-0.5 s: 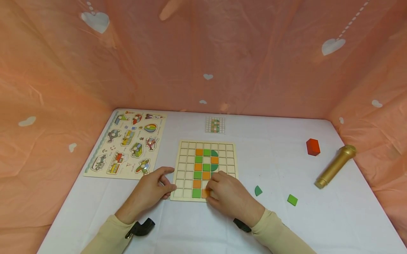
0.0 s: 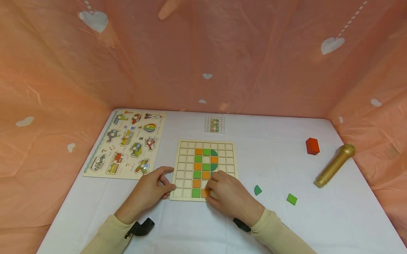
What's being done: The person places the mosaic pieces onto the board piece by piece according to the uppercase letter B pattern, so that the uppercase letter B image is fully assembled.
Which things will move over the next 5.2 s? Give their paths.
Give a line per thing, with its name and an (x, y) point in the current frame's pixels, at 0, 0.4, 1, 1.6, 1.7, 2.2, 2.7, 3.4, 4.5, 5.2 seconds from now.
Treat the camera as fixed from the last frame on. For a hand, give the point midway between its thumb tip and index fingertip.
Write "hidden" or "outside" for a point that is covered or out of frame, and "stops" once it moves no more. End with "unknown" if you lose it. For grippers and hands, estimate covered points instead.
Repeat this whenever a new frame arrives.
light green square mosaic tile: (292, 199) (292, 199) (292, 199) (292, 199) (292, 199) (272, 188) (231, 181) (215, 184) stops
right hand: (206, 194) (210, 191) (266, 189) (290, 202) (291, 203) (271, 192) (232, 183) (214, 185) (217, 183) (255, 192)

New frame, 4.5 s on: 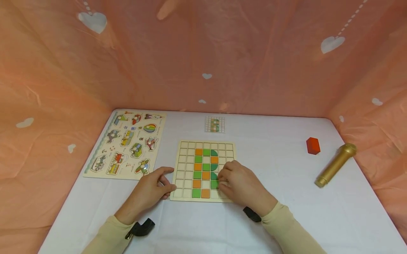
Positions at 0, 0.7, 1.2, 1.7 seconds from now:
right hand: (217, 183) (256, 192) (261, 197) (257, 194)

